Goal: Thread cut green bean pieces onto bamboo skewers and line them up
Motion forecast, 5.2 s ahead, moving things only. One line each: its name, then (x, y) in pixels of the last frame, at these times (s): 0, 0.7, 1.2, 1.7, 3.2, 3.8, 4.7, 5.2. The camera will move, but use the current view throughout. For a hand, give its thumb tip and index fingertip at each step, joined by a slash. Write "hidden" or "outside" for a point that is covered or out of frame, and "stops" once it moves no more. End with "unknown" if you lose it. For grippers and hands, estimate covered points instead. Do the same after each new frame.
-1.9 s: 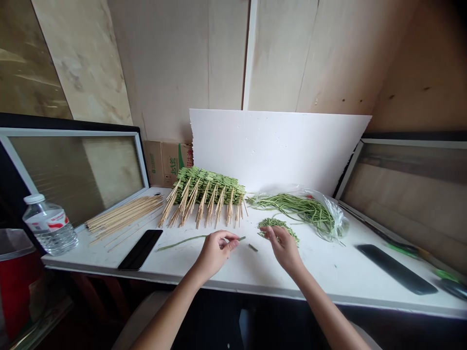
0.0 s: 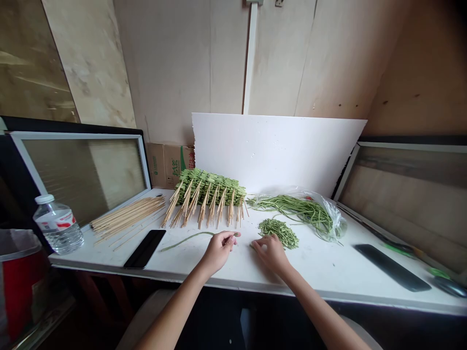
long green bean: (200, 233) (201, 232) (206, 232) (199, 236) (199, 239) (199, 242) (196, 243) (199, 246)
left hand: (238, 235)/(241, 236) (239, 240)/(244, 236) (251, 252)/(251, 249) (249, 254)/(253, 254) (249, 248)/(248, 241) (244, 252)/(252, 256) (243, 241)/(249, 247) (247, 250)/(249, 242)
right hand: (254, 242)/(254, 249) (268, 239)/(261, 234) (253, 247)/(250, 248) (254, 251)/(253, 253) (250, 248)/(248, 249) (253, 250)/(251, 256) (260, 246)/(258, 247) (255, 247)/(252, 245)

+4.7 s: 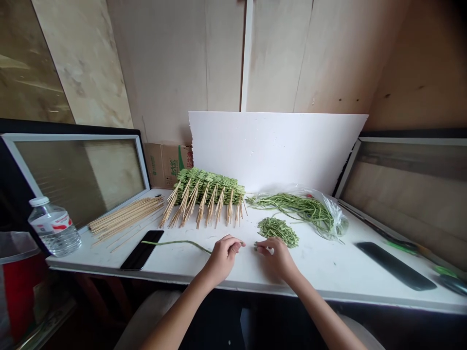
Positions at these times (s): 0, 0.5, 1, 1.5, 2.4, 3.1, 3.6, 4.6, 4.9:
long green bean: (193, 243) (196, 246) (197, 253) (199, 255) (198, 255) (196, 256) (195, 255) (194, 261) (197, 263)
left hand: (240, 241)/(247, 247) (244, 249)/(247, 241) (241, 251)/(248, 255) (238, 259)/(245, 269) (240, 250)/(247, 237) (239, 256)/(251, 260) (238, 247)/(246, 250) (240, 251)/(246, 248) (241, 251)/(246, 249)
right hand: (259, 245)/(256, 247) (253, 246)/(250, 245) (249, 251)/(249, 252) (255, 252)/(251, 262) (256, 246)/(254, 244) (251, 252)/(248, 257) (256, 245)/(255, 246) (254, 249)/(251, 248) (250, 250)/(247, 252)

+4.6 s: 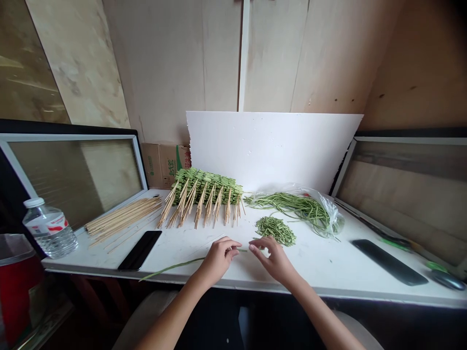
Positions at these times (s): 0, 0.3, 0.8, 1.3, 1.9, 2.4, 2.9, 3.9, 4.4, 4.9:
long green bean: (193, 261) (195, 263) (240, 257) (207, 294) (210, 294) (217, 290) (234, 258) (211, 295) (237, 249) (207, 255)
left hand: (238, 250)/(244, 247) (239, 250)/(244, 248) (232, 258)/(246, 266) (235, 245)/(243, 249) (240, 249)/(248, 247) (247, 253)/(248, 245) (241, 255)/(250, 265) (244, 249)/(245, 243) (246, 250)/(249, 249) (239, 257)/(252, 265)
right hand: (251, 248)/(249, 247) (248, 249)/(245, 251) (247, 253)/(246, 262) (259, 249)/(257, 247) (264, 238)/(260, 238) (253, 247)/(249, 246) (249, 253)/(250, 261) (259, 240)/(254, 240) (251, 251)/(250, 248) (251, 255)/(252, 262)

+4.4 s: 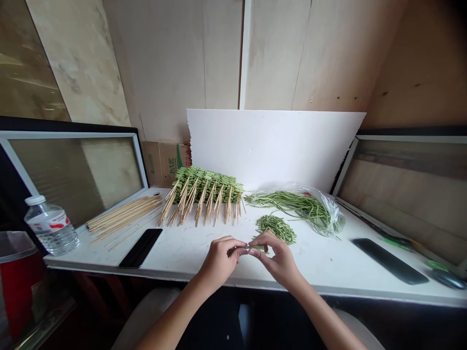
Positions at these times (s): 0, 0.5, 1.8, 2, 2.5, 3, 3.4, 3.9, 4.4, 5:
long green bean: (238, 248) (208, 253) (231, 252) (235, 247) (206, 258) (193, 266) (238, 244) (237, 250) (241, 252) (207, 250)
left hand: (247, 249)/(249, 248) (240, 256)/(253, 264) (248, 252)/(246, 242) (246, 249)/(247, 246) (240, 255)/(250, 263) (233, 244)/(240, 251) (236, 244)/(245, 243) (241, 250)/(247, 241) (240, 252)/(248, 256) (236, 257)/(244, 266)
right hand: (251, 249)/(251, 246) (251, 253)/(253, 261) (250, 251)/(246, 246) (253, 246)/(249, 245) (251, 252)/(251, 258) (259, 243)/(258, 245) (260, 241)/(257, 243) (250, 252)/(246, 246) (249, 250)/(248, 253) (251, 258)/(252, 265)

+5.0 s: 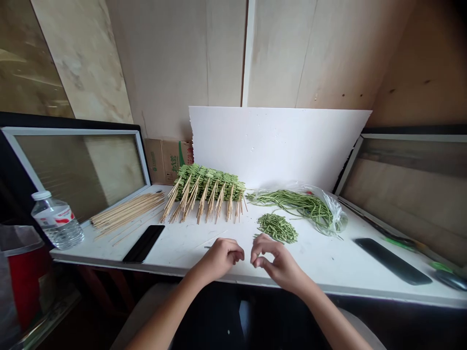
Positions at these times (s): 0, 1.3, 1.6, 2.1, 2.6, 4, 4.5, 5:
long green bean: (209, 247) (241, 247) (244, 252) (236, 245) (236, 244) (239, 256) (242, 247) (239, 246)
left hand: (237, 254)/(245, 263) (241, 246)/(248, 248) (238, 250)/(251, 255) (239, 243)/(246, 245) (239, 245)/(245, 241) (242, 254)/(248, 262) (244, 248)/(251, 241) (246, 248)/(248, 243)
right hand: (252, 255)/(254, 262) (250, 248)/(248, 246) (250, 247)/(250, 252) (260, 237)/(257, 237) (261, 240)/(258, 240) (256, 243)/(256, 246) (261, 238)/(261, 237) (252, 246)/(249, 244)

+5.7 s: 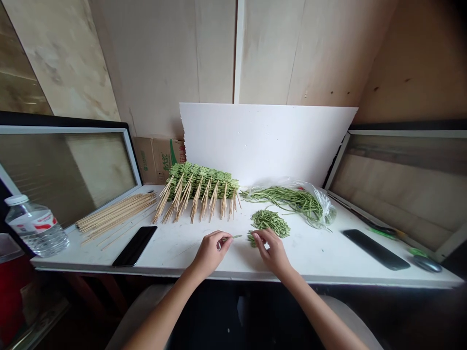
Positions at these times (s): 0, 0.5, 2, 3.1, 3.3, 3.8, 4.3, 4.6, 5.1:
long green bean: (235, 237) (229, 232) (226, 231) (223, 230) (224, 230) (227, 234) (237, 240) (241, 248) (226, 238)
left hand: (232, 239)/(234, 240) (226, 235)/(226, 236) (224, 234)/(224, 234) (220, 232)/(221, 233) (221, 232)/(223, 233) (227, 235)/(228, 235) (238, 241)/(242, 242) (238, 247)/(243, 254) (229, 230)/(230, 235)
right hand: (256, 235)/(252, 237) (247, 316)/(242, 316) unknown

